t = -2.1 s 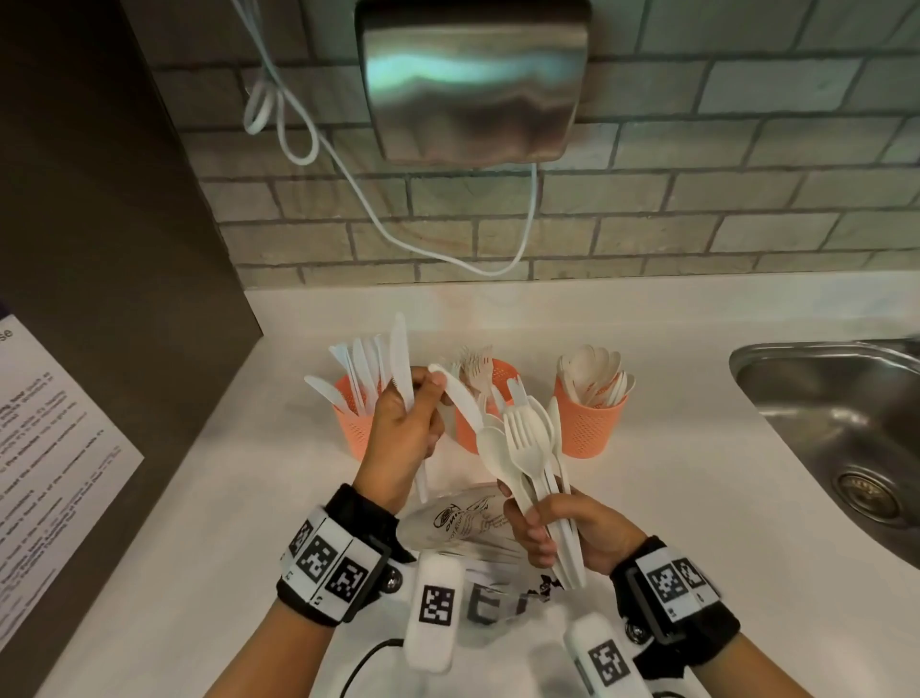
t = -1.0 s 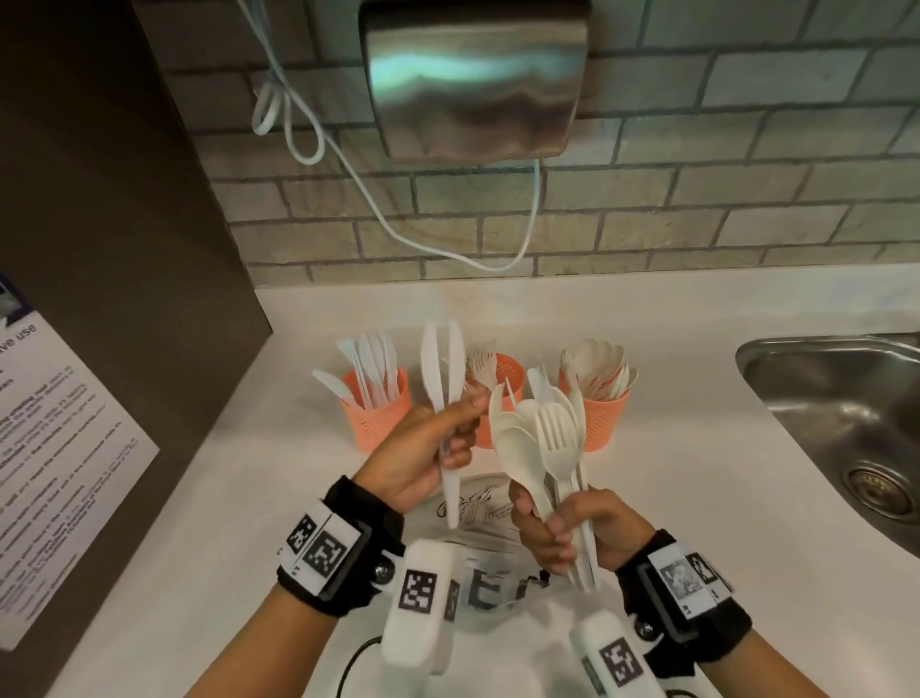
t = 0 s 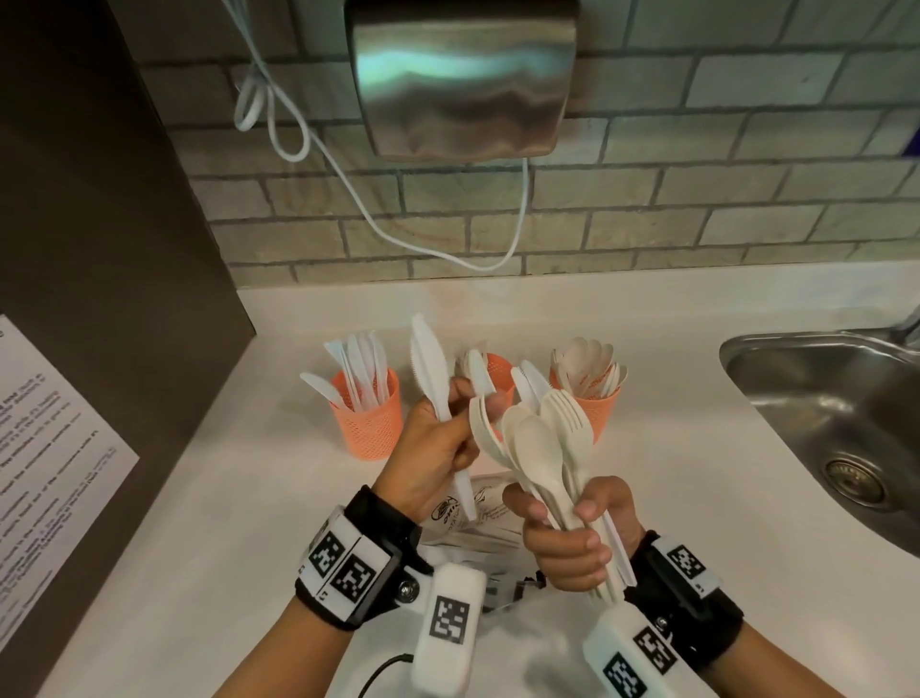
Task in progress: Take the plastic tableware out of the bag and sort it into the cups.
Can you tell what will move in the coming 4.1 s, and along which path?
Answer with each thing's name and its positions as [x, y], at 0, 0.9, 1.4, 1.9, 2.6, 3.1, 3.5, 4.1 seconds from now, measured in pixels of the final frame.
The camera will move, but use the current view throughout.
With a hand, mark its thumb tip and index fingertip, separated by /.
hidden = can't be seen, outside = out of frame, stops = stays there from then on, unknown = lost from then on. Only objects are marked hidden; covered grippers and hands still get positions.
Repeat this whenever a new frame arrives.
bunch of mixed white plastic cutlery: [552, 478] [523, 451] [501, 464] [499, 470] [492, 463] [499, 460] [500, 462] [555, 451]
bunch of white plastic knives: [441, 407] [395, 402] [412, 401] [376, 371] [412, 411] [420, 412] [330, 337] [353, 325]
left hand: [497, 396]/[485, 406] [450, 386]/[457, 388] [458, 387]/[462, 400] [393, 341]/[422, 355] [461, 404]/[452, 429] [464, 388]/[452, 422] [335, 303]/[355, 315] [368, 317]/[372, 320]
right hand: [546, 515]/[507, 511] [505, 493]/[493, 459] [483, 509]/[485, 458] [488, 518]/[482, 478] [492, 493]/[502, 443] [492, 490]/[505, 448] [494, 495]/[503, 459] [531, 471]/[520, 462]

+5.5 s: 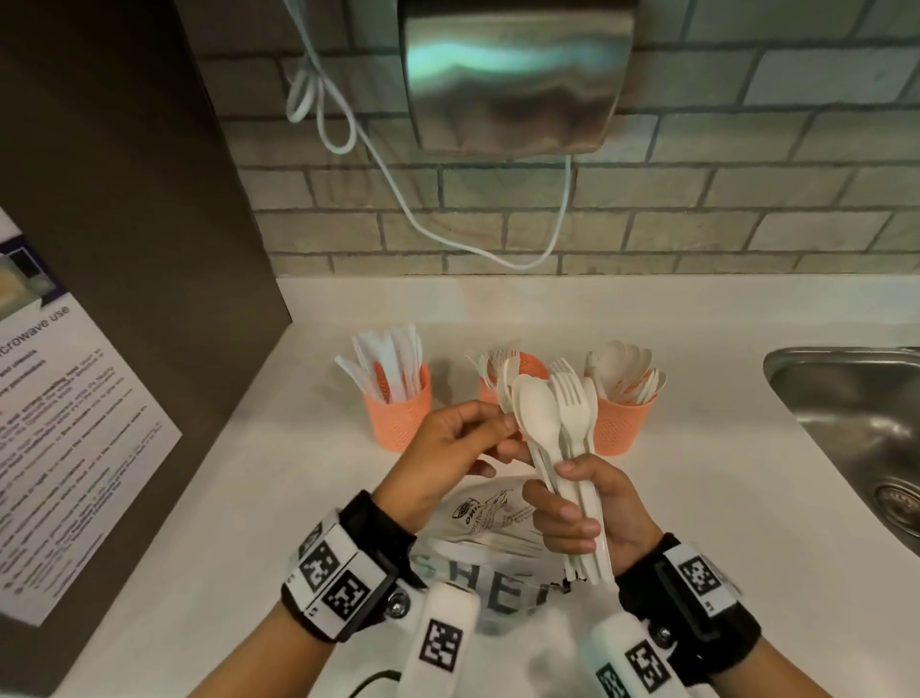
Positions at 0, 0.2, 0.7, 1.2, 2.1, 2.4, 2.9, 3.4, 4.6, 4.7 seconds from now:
bunch of white plastic forks: hidden [499, 407] [425, 407] [485, 435] [472, 416] [505, 438] [496, 414] [491, 404] [495, 404] [507, 388]
left hand: [512, 420]/[519, 427] [501, 411]/[502, 420] [470, 385]/[479, 387] [536, 435]/[528, 456] [500, 399]/[518, 413] [543, 450]/[547, 426] [516, 403]/[511, 389] [529, 407]/[531, 418] [535, 394]/[534, 392] [534, 381]/[546, 392]
right hand: [534, 465]/[476, 447] [534, 464]/[481, 449] [532, 457]/[531, 452] [510, 461]/[504, 429] [530, 448]/[535, 431] [533, 453]/[539, 429] [519, 482]/[528, 439] [551, 479]/[568, 430] [551, 479]/[553, 428] [552, 476]/[556, 437]

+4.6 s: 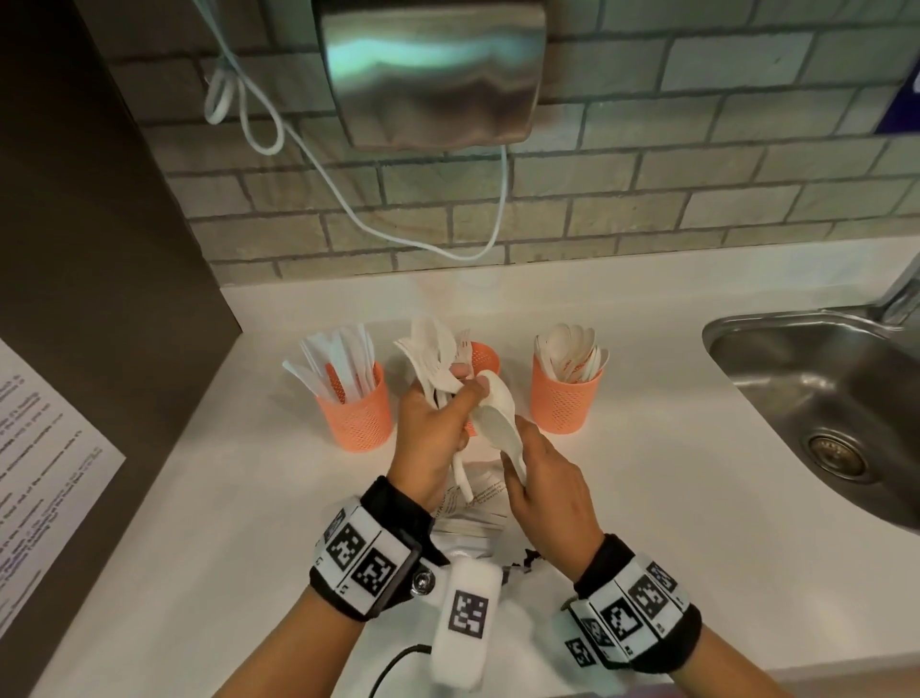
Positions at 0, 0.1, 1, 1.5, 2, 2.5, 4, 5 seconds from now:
bunch of mixed white plastic cutlery: [503, 432] [506, 432] [623, 418] [612, 409] [595, 378] [623, 294] [570, 354] hidden
bunch of white plastic forks: [440, 391] [450, 375] [478, 314] [480, 351] [472, 359] stops
left hand: [478, 379]/[477, 376] [477, 366]/[487, 375] [496, 304]/[477, 306] [485, 336]/[477, 320] [482, 414]/[492, 418] [328, 619]/[319, 556] [332, 623]/[324, 565] [350, 625]/[330, 608]
right hand: [504, 459]/[502, 411] [504, 457]/[505, 419] [591, 414]/[590, 427] [578, 405]/[575, 416] [561, 364]/[570, 398] [583, 283]/[592, 297] [551, 334]/[591, 308] [466, 408]/[468, 420]

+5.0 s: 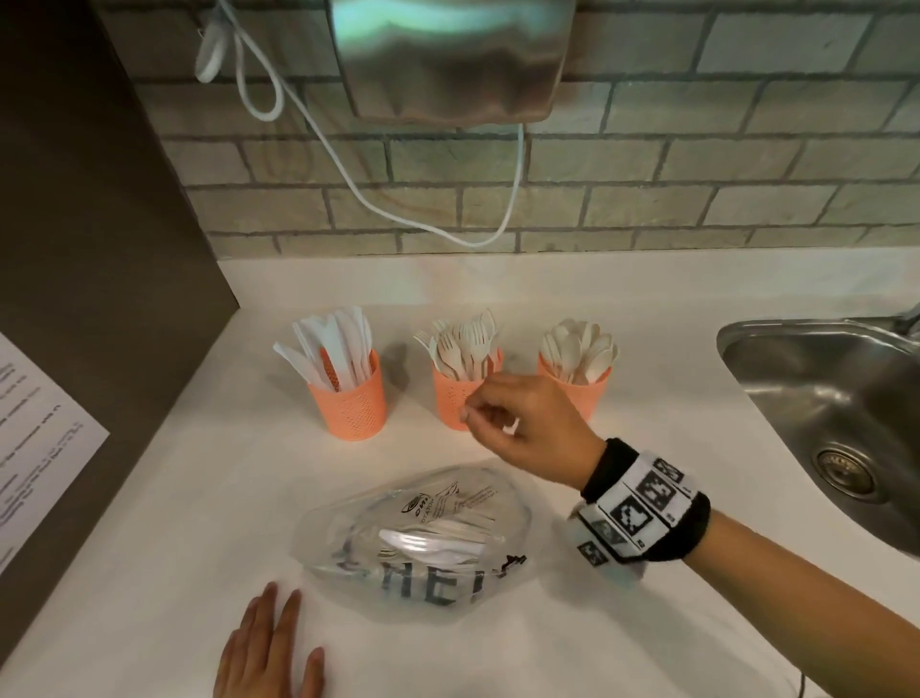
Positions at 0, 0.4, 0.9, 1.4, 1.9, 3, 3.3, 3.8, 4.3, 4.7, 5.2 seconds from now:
clear printed plastic bag: [427, 540] [427, 540] [421, 547] [412, 568] [420, 550] [452, 560] stops
bunch of mixed white plastic cutlery: hidden hidden hidden [411, 538] [422, 514] [534, 290] [506, 340] [521, 361] [501, 409] [512, 416] [495, 429]
bunch of white plastic knives: hidden hidden hidden hidden hidden hidden hidden hidden [457, 369] [390, 348] [402, 343]
left hand: [328, 624]/[311, 602] [277, 591]/[294, 566] [353, 508]/[362, 514] [342, 517]/[351, 526] [314, 495]/[329, 501] [434, 367]/[496, 378] [468, 384]/[498, 376] [471, 393]/[501, 410] [471, 379]/[466, 385] [427, 345]/[431, 353] [446, 346]/[437, 363]
right hand: [461, 410]/[463, 422] [443, 552]/[432, 498] [451, 541]/[441, 497] [447, 540]/[432, 514] [428, 540]/[420, 514] [484, 281]/[496, 287] [449, 376]/[455, 370] [473, 379]/[480, 397] [473, 419]/[458, 421] [487, 441]/[483, 435] [483, 468]/[447, 453]

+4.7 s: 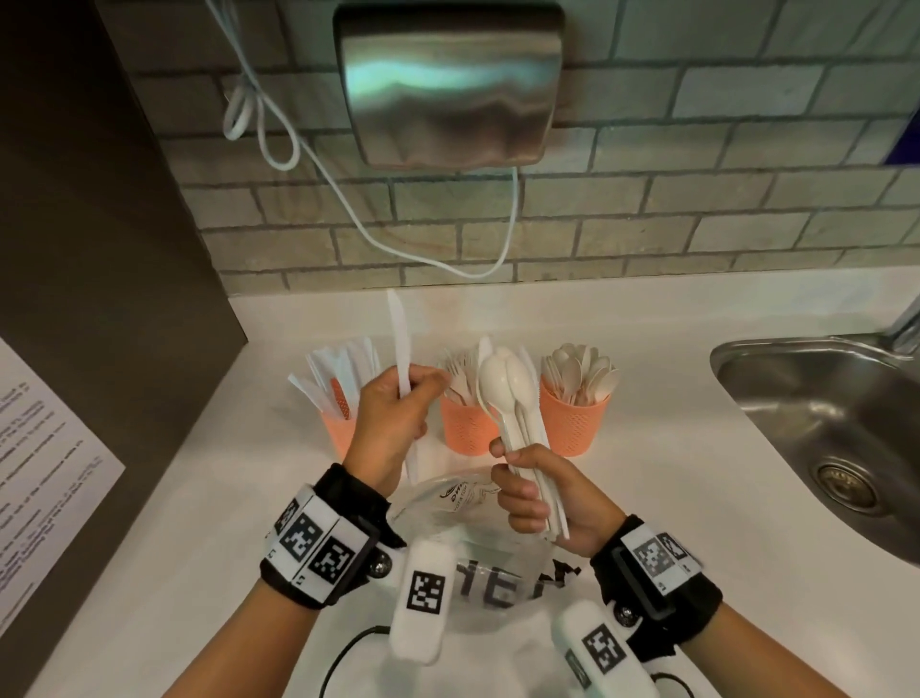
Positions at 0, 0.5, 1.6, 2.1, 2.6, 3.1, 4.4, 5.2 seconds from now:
bunch of mixed white plastic cutlery: [522, 435] [507, 447] [516, 447] [508, 446] [504, 452] [509, 444] [511, 422] [511, 430]
bunch of white plastic knives: [404, 374] [416, 369] [417, 379] [424, 395] [421, 399] [433, 424] [459, 399] [440, 368]
left hand: [438, 370]/[443, 378] [457, 370]/[449, 386] [435, 374]/[447, 384] [467, 400]/[464, 403] [462, 404]/[453, 390] [476, 409]/[474, 413] [488, 386]/[488, 383] [435, 329]/[455, 358]
right hand: [500, 459]/[495, 453] [497, 485]/[461, 472] [506, 470]/[492, 495] [505, 471]/[482, 467] [487, 470]/[468, 474] [485, 462]/[485, 482] [510, 464]/[518, 430] [500, 469]/[509, 446]

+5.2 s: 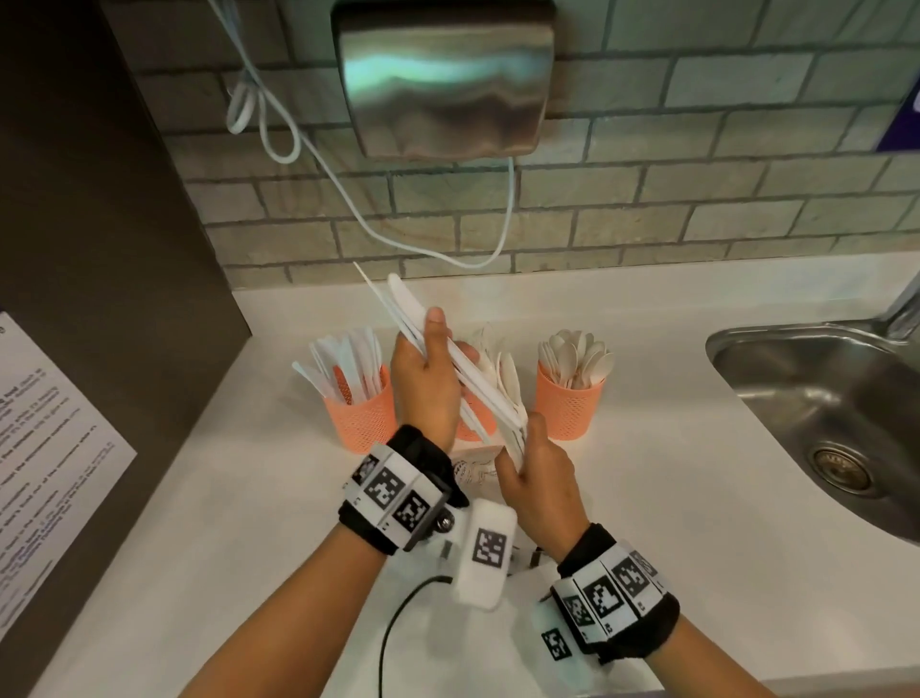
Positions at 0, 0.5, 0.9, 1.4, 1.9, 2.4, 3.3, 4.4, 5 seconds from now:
bunch of mixed white plastic cutlery: [507, 410] [517, 402] [530, 388] [538, 388] [534, 386] [540, 382] [523, 388] [508, 434] hidden
bunch of white plastic knives: [438, 348] [284, 269] [304, 294] [330, 305] [347, 340] [347, 349] [347, 364] stops
left hand: [433, 311]/[453, 339] [300, 246]/[299, 249] [332, 298]/[330, 300] [377, 313]/[367, 328] [370, 331]/[349, 308] [389, 341]/[368, 327] [401, 332]/[368, 297] [409, 359]/[435, 376] [500, 387]/[503, 392]
right hand: [497, 447]/[506, 425] [501, 428]/[500, 426] [511, 408]/[510, 413] [519, 413]/[521, 420] [517, 411]/[521, 419] [518, 402]/[521, 409] [511, 403]/[491, 395] [496, 438]/[459, 447] unknown

